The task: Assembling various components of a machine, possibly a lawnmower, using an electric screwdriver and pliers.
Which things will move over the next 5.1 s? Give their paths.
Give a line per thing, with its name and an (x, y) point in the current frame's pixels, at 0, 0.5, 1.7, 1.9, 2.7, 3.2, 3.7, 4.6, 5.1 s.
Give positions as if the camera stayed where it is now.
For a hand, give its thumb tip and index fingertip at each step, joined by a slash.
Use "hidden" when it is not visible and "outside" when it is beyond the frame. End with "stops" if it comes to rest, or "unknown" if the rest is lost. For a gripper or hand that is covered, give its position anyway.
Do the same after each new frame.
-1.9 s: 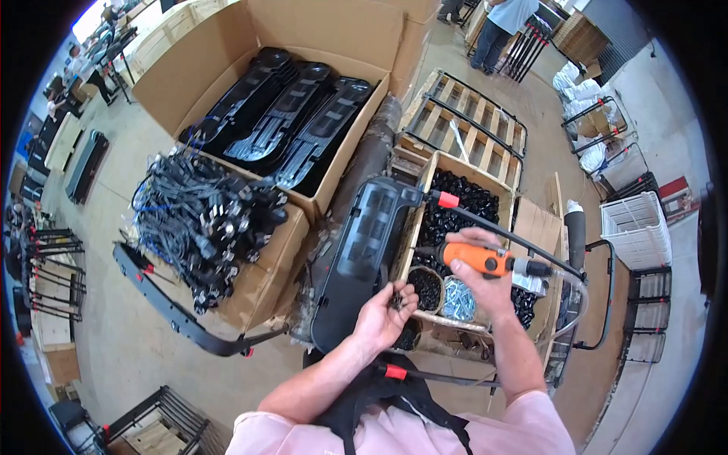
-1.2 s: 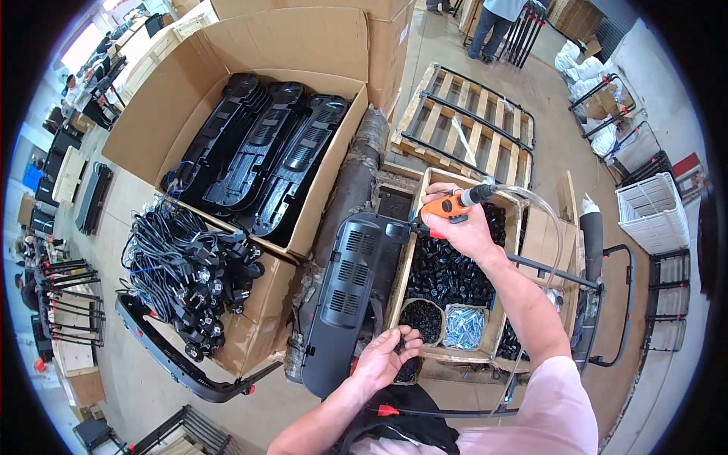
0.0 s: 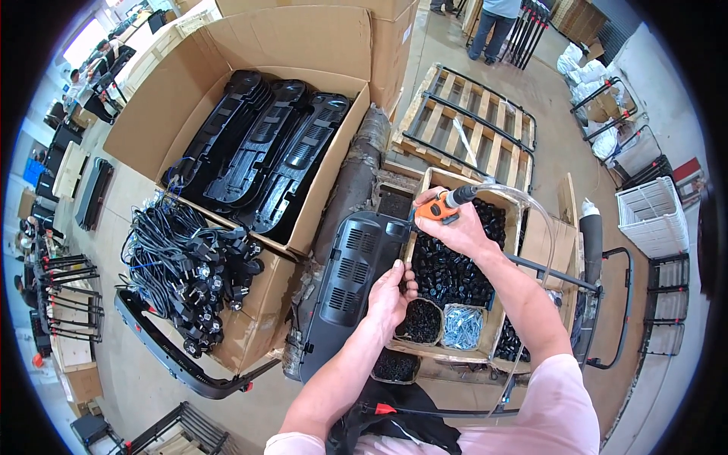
orange powered screwdriver: (441, 207) (448, 226) (406, 184) (404, 185) (402, 186) (405, 207) (402, 229) (354, 209) (361, 207)
handful of small black screws: (404, 284) (394, 258) (406, 291) (405, 294) (390, 283) (375, 265) (369, 264) (389, 340) hidden
left hand: (398, 262)/(409, 267) (381, 239)/(392, 238) (401, 271)/(412, 269) (401, 275)/(411, 272) (381, 261)/(393, 259) (363, 245)/(375, 244) (353, 244)/(366, 242) (383, 325)/(397, 323) (373, 338)/(386, 336)
right hand: (421, 222)/(423, 205) (419, 242)/(422, 210) (386, 202)/(388, 179) (384, 204)/(385, 182) (383, 208)/(384, 192) (382, 225)/(385, 193) (375, 249)/(376, 214) (336, 230)/(336, 214) (341, 228)/(344, 200)

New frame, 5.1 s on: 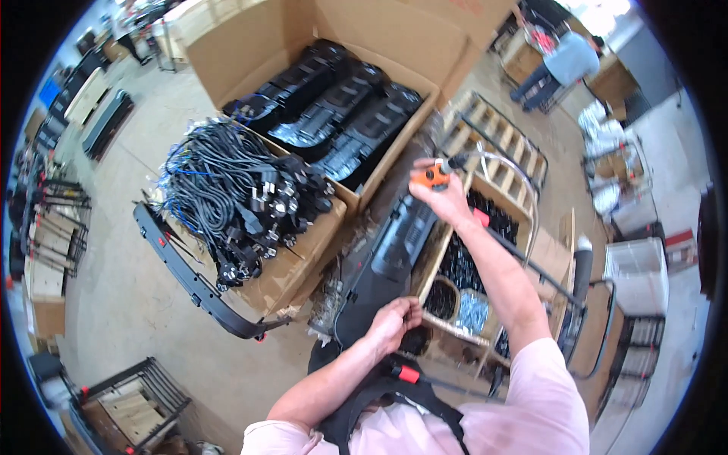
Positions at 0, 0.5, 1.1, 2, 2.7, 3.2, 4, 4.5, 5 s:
orange powered screwdriver: (432, 176) (543, 327) (547, 377) (548, 329) (549, 328) (545, 326) (546, 325) (538, 318) (501, 278)
left hand: (404, 301)/(416, 301) (426, 322)/(424, 322) (240, 360)/(248, 369) (294, 453)/outside (303, 446)/(303, 452) (304, 442)/(305, 448) (305, 425)/(307, 432) (305, 419)/(307, 426) (451, 286)/(451, 278)
right hand: (413, 189)/(418, 168) (519, 315)/(536, 296) (534, 370)/(545, 357) (529, 326)/(535, 307) (529, 325)/(535, 307) (526, 324)/(532, 305) (526, 323)/(532, 305) (517, 313)/(523, 298) (489, 271)/(494, 269)

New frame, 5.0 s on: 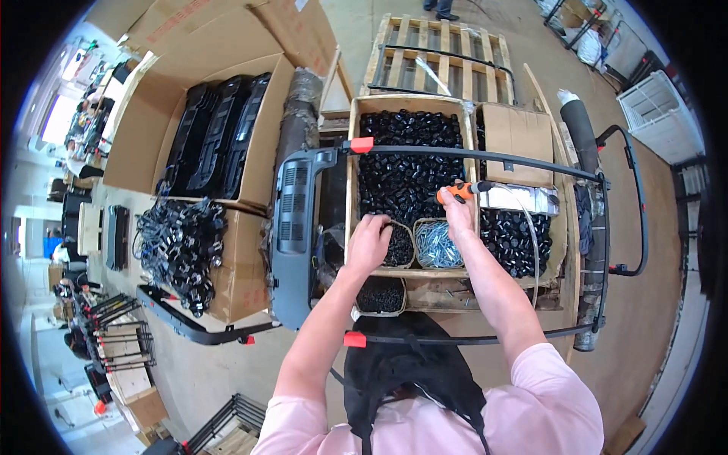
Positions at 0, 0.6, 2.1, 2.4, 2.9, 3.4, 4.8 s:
small black plastic part: hidden hidden (387, 284) (366, 289) (282, 275) (287, 271) hidden
left hand: (390, 228)/(388, 219) (396, 203)/(389, 193) (378, 278)/(388, 280) (356, 284)/(369, 289) (294, 318)/(307, 316) (288, 307)/(296, 299) (309, 264)/(324, 265)
right hand: (447, 189)/(458, 183) (444, 248)/(440, 242) (393, 283)/(389, 275) (364, 297)/(363, 285) (290, 283)/(281, 272) (298, 276)/(285, 267) (308, 277)/(300, 264)

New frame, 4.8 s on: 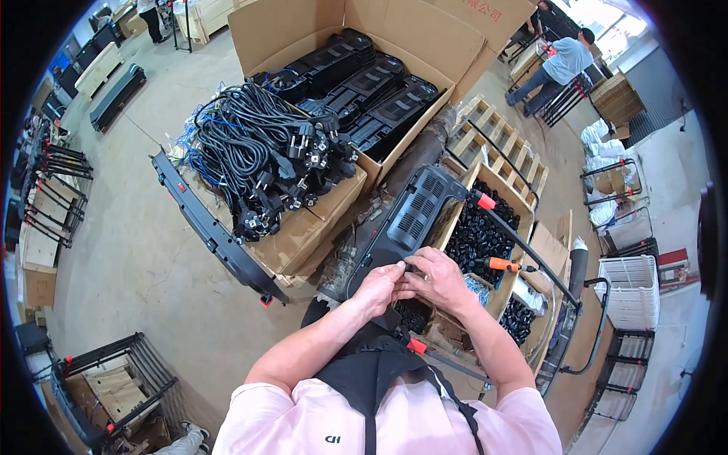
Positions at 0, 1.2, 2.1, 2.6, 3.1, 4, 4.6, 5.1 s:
orange powered screwdriver: (503, 265) (503, 265) (503, 265) (503, 265) (503, 265) (483, 254) (499, 275) (492, 248)
handful of small black screws: hidden hidden hidden (442, 272) (445, 284) (429, 303) (431, 265) (426, 248)
left hand: (401, 263)/(413, 270) (409, 295)/(417, 300) (432, 278)/(437, 284) (433, 259)/(436, 268) (443, 268)/(450, 274) (431, 289)/(437, 290) (429, 246)/(438, 251) (426, 230)/(435, 230)
right hand: (412, 275)/(412, 260) (420, 193)/(424, 183) (430, 282)/(428, 280) (445, 279)/(442, 275) (474, 280)/(475, 274) (473, 252)/(483, 245) (486, 276)/(496, 256) (479, 246)/(489, 230)

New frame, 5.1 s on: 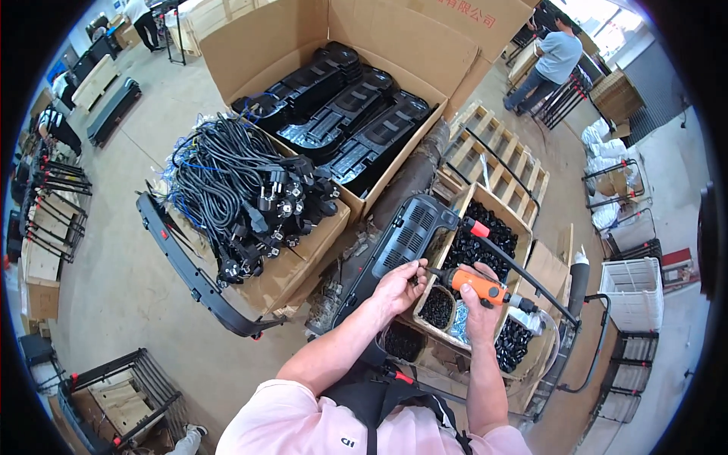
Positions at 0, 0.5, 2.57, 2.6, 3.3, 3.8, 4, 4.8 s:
orange powered screwdriver: (479, 287) (475, 264) (439, 196) (442, 201) (455, 253) (447, 233) (444, 227) (440, 243)
handful of small black screws: (413, 280) (410, 267) (402, 281) (402, 280) (395, 262) (409, 289) (407, 303) (379, 326)
left hand: (414, 262)/(423, 261) (407, 249)/(418, 246) (403, 261)/(412, 264) (401, 258)/(411, 261) (388, 243)/(399, 245) (405, 271)/(417, 272) (406, 289)/(419, 288) (379, 306)/(391, 308)
right hand: (464, 286)/(477, 265) (460, 265)/(472, 245) (422, 207)/(431, 188) (424, 208)/(434, 188) (435, 256)/(447, 232) (428, 236)/(442, 215) (424, 231)/(437, 210) (420, 249)/(431, 223)

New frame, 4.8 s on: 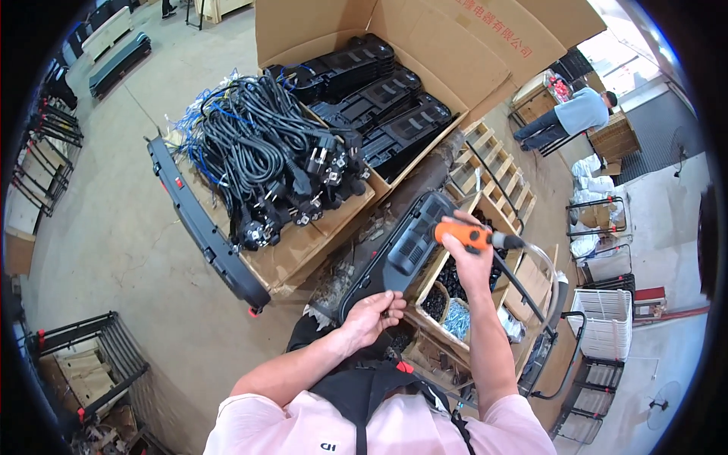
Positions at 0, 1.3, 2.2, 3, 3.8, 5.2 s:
orange powered screwdriver: (464, 235) (431, 293) (414, 279) (433, 311) (410, 304) (454, 427)
handful of small black screws: (387, 312) (384, 317) (376, 323) (366, 312) (369, 312) hidden
left hand: (389, 292)/(400, 296) (379, 297)/(393, 299) (377, 304)/(387, 306) (362, 293)/(373, 293) (367, 295)/(377, 292) (439, 324)/(437, 320)
right hand: (445, 239)/(456, 217) (412, 297)/(425, 270) (394, 285)/(401, 264) (413, 317)/(424, 286) (391, 309)/(401, 282) (451, 425)/(456, 416)

